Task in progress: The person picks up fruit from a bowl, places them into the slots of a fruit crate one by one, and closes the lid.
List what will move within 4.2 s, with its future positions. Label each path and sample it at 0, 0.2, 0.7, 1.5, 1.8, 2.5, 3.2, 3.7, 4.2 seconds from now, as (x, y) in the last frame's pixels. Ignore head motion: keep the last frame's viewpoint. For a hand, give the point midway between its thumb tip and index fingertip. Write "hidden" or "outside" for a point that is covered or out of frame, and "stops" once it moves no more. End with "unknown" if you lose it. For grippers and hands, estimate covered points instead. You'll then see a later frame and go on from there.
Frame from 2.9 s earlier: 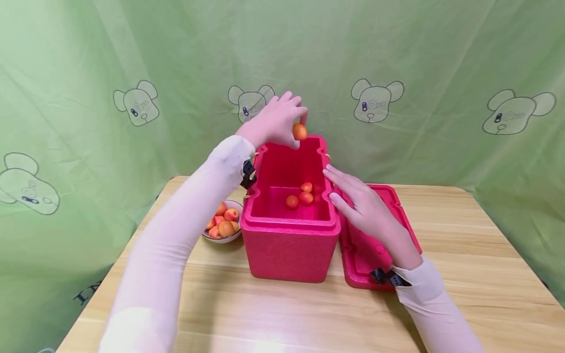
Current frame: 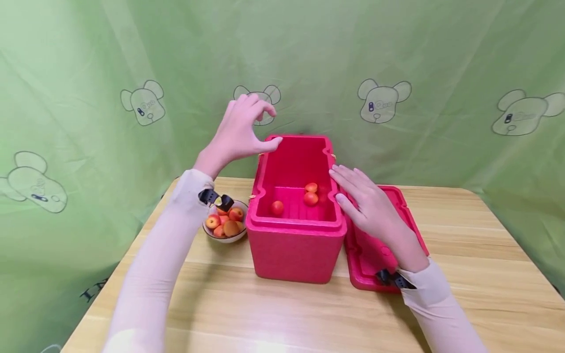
orange-yellow blushed small fruit: (224, 207) (224, 207) (224, 207) (224, 207) (224, 207) (223, 206) (224, 189) (238, 161) (269, 136)
left hand: (291, 130) (273, 137) (242, 169) (238, 202) (238, 204) (238, 206) (240, 188) (253, 162) (282, 138)

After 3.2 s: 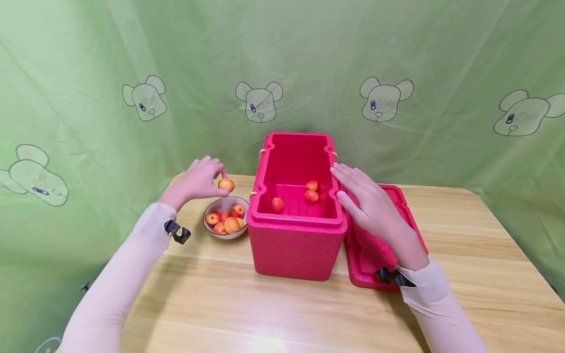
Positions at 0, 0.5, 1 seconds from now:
orange-yellow blushed small fruit: (226, 185) (240, 157) (271, 133)
left hand: (241, 185) (254, 160) (284, 135)

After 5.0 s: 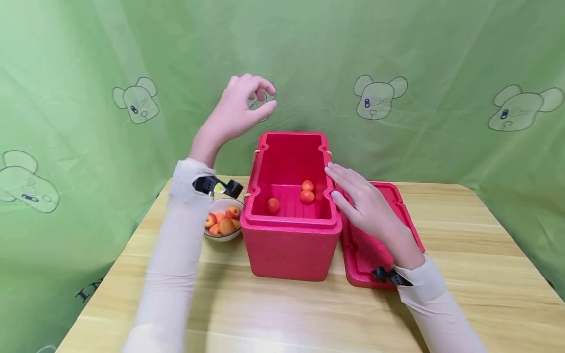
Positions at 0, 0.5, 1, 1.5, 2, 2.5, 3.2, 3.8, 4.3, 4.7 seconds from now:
red-orange small fruit: (210, 221) (210, 221) (210, 221) (210, 221) (210, 218) (210, 217) (211, 205) (222, 180) (249, 154) (279, 134)
left hand: (288, 102) (251, 156) (238, 194) (227, 207) (225, 218) (224, 218) (226, 207) (238, 181) (265, 157) (294, 137)

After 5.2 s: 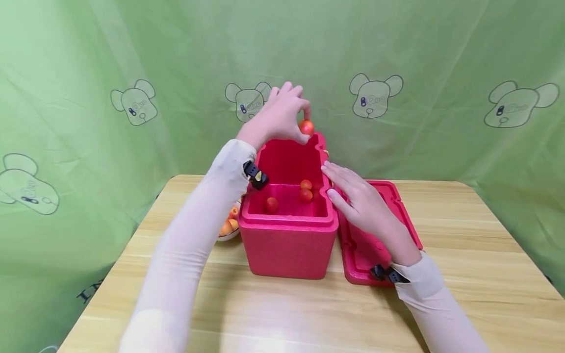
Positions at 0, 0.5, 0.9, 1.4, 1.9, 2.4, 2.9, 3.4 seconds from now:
red-orange small fruit: (306, 127) (302, 138) (297, 141) (296, 145) (287, 190) stops
left hand: (320, 130) (317, 140) (315, 145) (314, 150) (314, 151) (314, 151) (321, 143) (327, 114)

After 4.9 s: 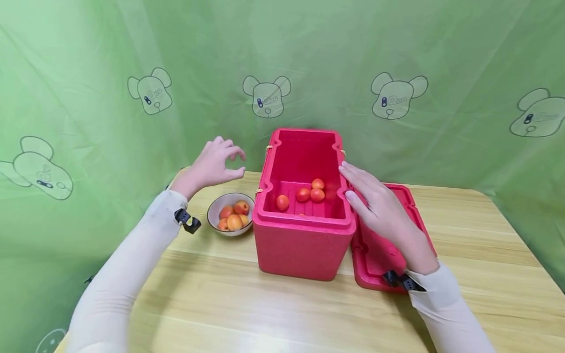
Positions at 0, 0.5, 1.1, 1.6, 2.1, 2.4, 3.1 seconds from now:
orange small fruit: (234, 223) (234, 223) (234, 223) (240, 221) (241, 220) (242, 219) (241, 205)
left hand: (259, 166) (256, 203) (252, 216) (254, 220) (256, 222) (257, 222) (255, 205)

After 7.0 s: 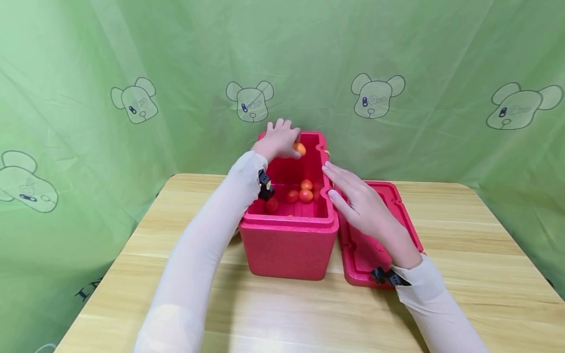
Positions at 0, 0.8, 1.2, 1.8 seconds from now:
orange small fruit: (299, 150) (282, 180) (273, 194) (273, 194)
left hand: (311, 150) (314, 149) (322, 138) (342, 104)

